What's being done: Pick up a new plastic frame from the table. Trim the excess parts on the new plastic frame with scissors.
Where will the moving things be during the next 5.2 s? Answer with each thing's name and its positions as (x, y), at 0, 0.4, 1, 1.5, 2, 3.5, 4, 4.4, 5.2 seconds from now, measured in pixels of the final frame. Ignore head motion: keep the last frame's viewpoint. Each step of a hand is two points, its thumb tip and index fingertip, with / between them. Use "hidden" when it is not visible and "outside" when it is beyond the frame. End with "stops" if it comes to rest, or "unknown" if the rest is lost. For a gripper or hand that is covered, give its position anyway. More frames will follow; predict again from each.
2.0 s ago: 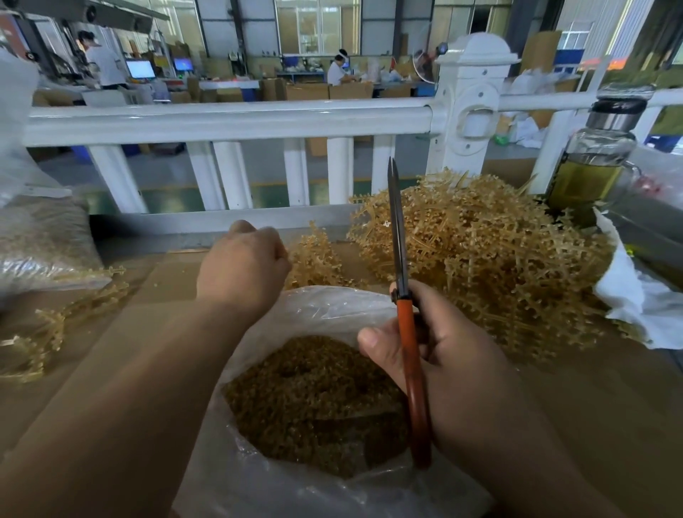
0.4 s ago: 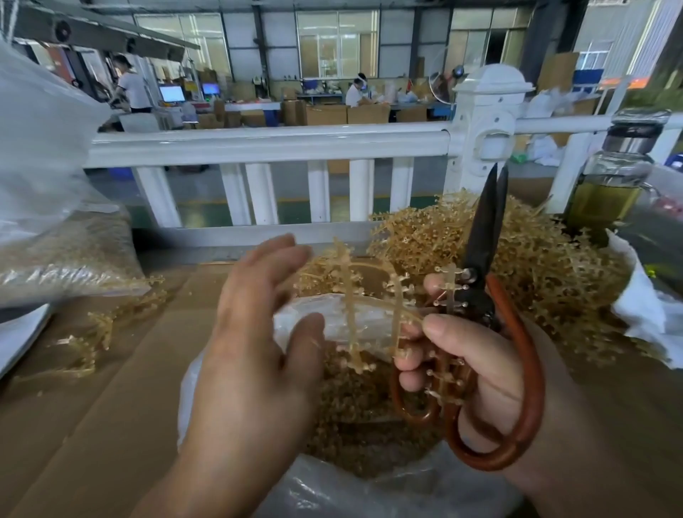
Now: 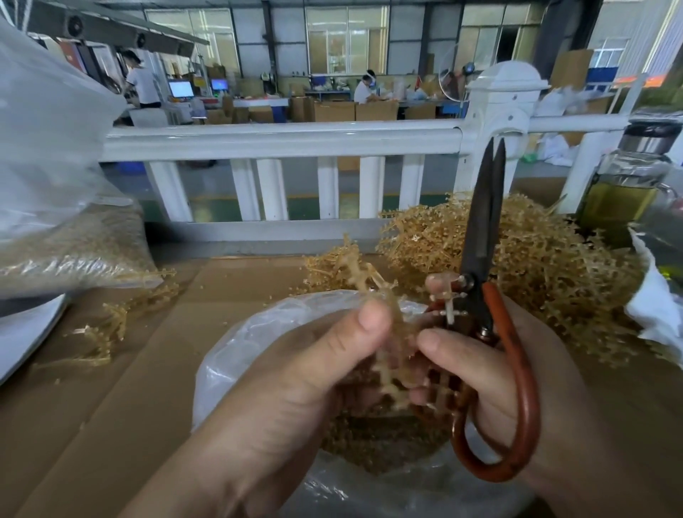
red-handled scissors: (477, 294) (471, 292) (471, 293) (436, 308) (411, 319) (378, 358) stops
amber branched plastic frame: (397, 326) (353, 305) (356, 319) (320, 309) (237, 287) (224, 290) stops
left hand: (377, 311)/(398, 322) (369, 310)/(373, 310) (368, 338)/(384, 309) (361, 331)/(353, 297) (273, 284)/(261, 283) (252, 283)/(246, 279) (252, 286)/(249, 282) stops
right hand: (420, 347)/(418, 295) (427, 346)/(430, 278) (418, 343)/(429, 285) (393, 359)/(404, 299) (394, 370)/(380, 292) (363, 422)/(371, 335) (364, 420)/(374, 354) (364, 420)/(377, 361) (359, 416)/(384, 368)

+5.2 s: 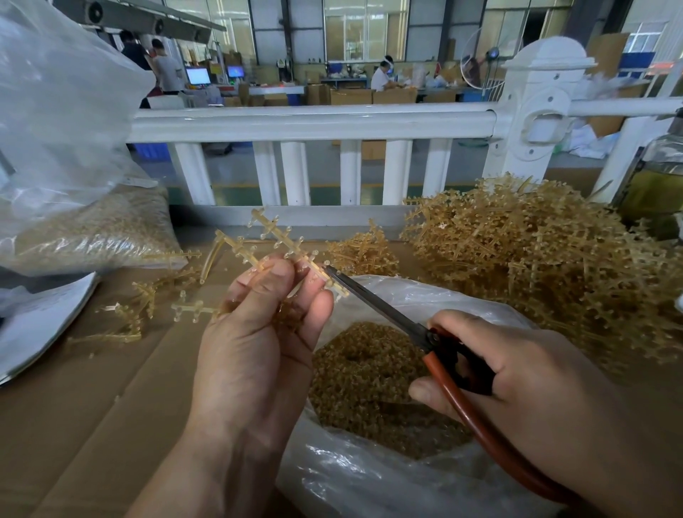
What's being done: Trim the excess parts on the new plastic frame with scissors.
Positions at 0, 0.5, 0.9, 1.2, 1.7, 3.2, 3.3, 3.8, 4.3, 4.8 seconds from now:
amber branched plastic frame: (265, 269) (265, 270) (269, 270) (273, 271) (274, 271) (285, 274) (285, 274) (284, 274) (284, 274) (291, 275)
left hand: (292, 263)/(290, 262) (294, 263)/(288, 264) (298, 265)/(293, 266) (306, 269)/(300, 267) (304, 268)/(299, 266) (318, 272)/(316, 268) (318, 272)/(316, 268) (316, 270)/(314, 268) (317, 273)/(315, 270) (323, 272)/(319, 270)
right hand: (406, 399)/(424, 353) (412, 398)/(431, 363) (413, 400)/(424, 352) (410, 400)/(429, 356) (414, 398)/(436, 362) (418, 396)/(425, 343) (419, 396)/(424, 342) (420, 396)/(427, 349) (417, 395)/(425, 350) (417, 396)/(417, 328)

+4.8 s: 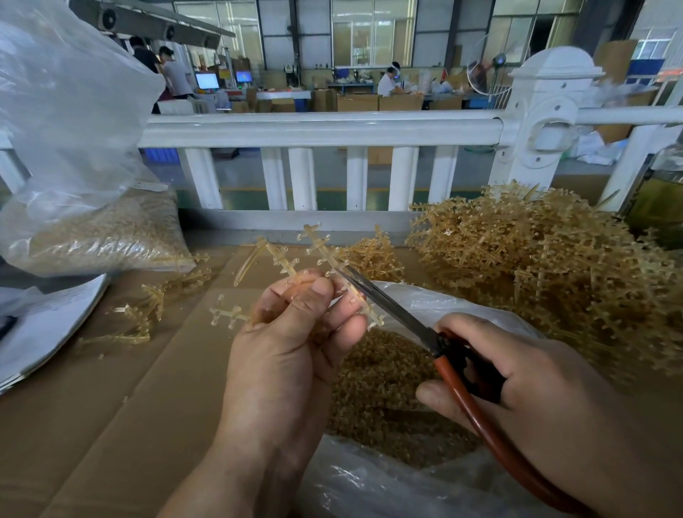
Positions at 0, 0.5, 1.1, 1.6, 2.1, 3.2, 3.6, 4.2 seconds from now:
amber branched plastic frame: (299, 283) (307, 285) (311, 287) (310, 286) (318, 287) (317, 288) (322, 288) (326, 293)
left hand: (330, 281)/(326, 279) (337, 282)/(338, 278) (346, 286)/(343, 284) (345, 286)/(340, 286) (352, 286)/(350, 283) (351, 289)/(348, 287) (357, 291)/(355, 287) (363, 295)/(361, 291)
right hand: (422, 406)/(422, 337) (427, 399)/(429, 341) (429, 395)/(434, 342) (434, 399)/(430, 325) (426, 397)/(432, 343) (428, 397)/(437, 353) (438, 398)/(435, 337) (441, 393)/(435, 326)

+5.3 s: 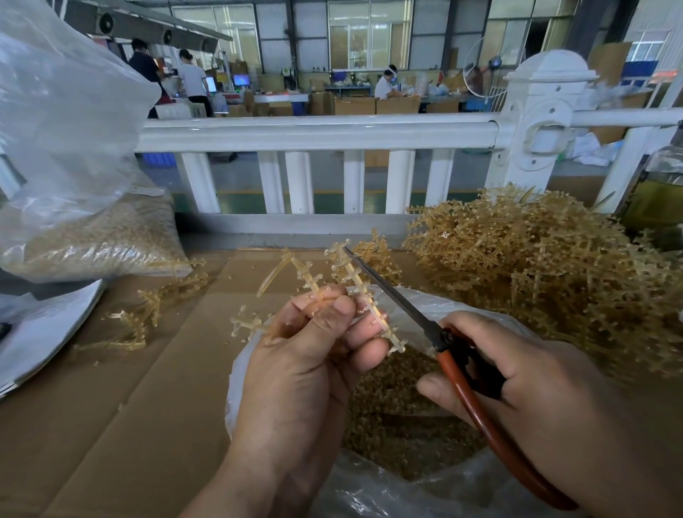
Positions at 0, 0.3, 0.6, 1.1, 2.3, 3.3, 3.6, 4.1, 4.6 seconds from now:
amber branched plastic frame: (319, 297) (321, 296) (321, 296) (324, 295) (331, 300) stops
left hand: (358, 299)/(351, 294) (361, 303)/(352, 294) (361, 304)/(352, 295) (362, 302)/(358, 294) (373, 309)/(366, 297) stops
right hand: (427, 401)/(426, 329) (426, 398)/(427, 332) (428, 393)/(429, 339) (429, 401)/(427, 338) (432, 384)/(427, 331) (442, 382)/(434, 327) (438, 385)/(430, 328) (428, 385)/(430, 338) (429, 382)/(433, 341)

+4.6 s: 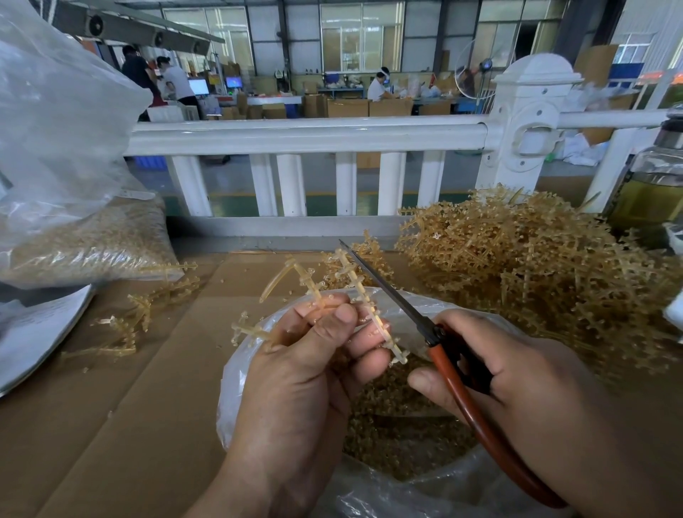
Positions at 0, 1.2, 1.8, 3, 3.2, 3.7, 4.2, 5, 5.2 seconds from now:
red-handled scissors: (431, 334) (520, 289) (505, 290) (514, 286) (492, 309) (438, 368) (439, 367) (416, 369) (418, 368)
amber branched plastic frame: (321, 301) (306, 297) (311, 298) (316, 285) (308, 284) (296, 277) (273, 269) (278, 275) (275, 274)
left hand: (361, 312)/(357, 298) (344, 302)/(338, 293) (346, 304)/(342, 289) (328, 292)/(329, 294) (330, 294)/(324, 290) (313, 287)/(310, 292) (305, 281)/(289, 284) (308, 287)/(291, 290) (304, 287)/(280, 290)
right hand: (416, 383)/(421, 342) (542, 281)/(435, 292) (521, 287)/(448, 308) (516, 326)/(461, 262) unknown

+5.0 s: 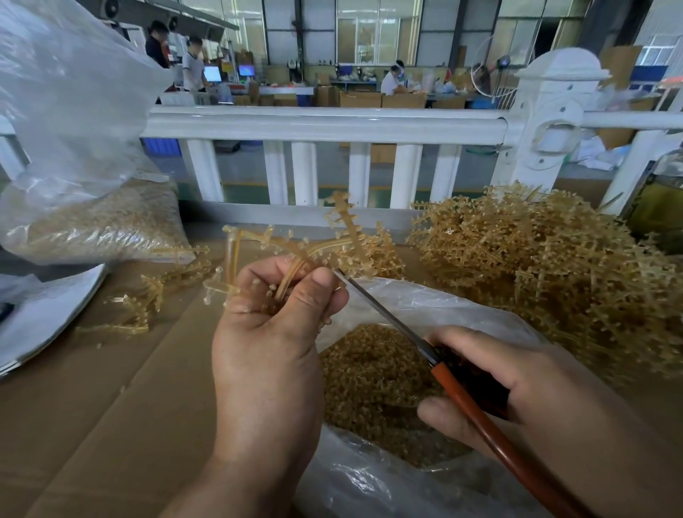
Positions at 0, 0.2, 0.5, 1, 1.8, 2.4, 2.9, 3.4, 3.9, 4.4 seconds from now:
red-handled scissors: (433, 358) (435, 357) (430, 359) (434, 354) (438, 353) (438, 351) (438, 353) (441, 356) (438, 355) (445, 350)
left hand: (326, 273)/(310, 275) (321, 273)/(299, 275) (318, 272)/(299, 275) (320, 273)/(300, 275) (323, 274)/(306, 277) (328, 276)/(311, 275) (334, 280)/(318, 275) (330, 276)/(321, 279) (331, 280)/(321, 279) (339, 284)/(322, 280)
right hand: (427, 431)/(407, 342) (428, 427)/(409, 342) (425, 428)/(410, 339) (424, 427)/(414, 330) (439, 424)/(416, 343) (428, 411)/(421, 334) (436, 418)/(420, 342) (437, 420)/(420, 344) (436, 421)/(416, 337) (436, 413)/(422, 329)

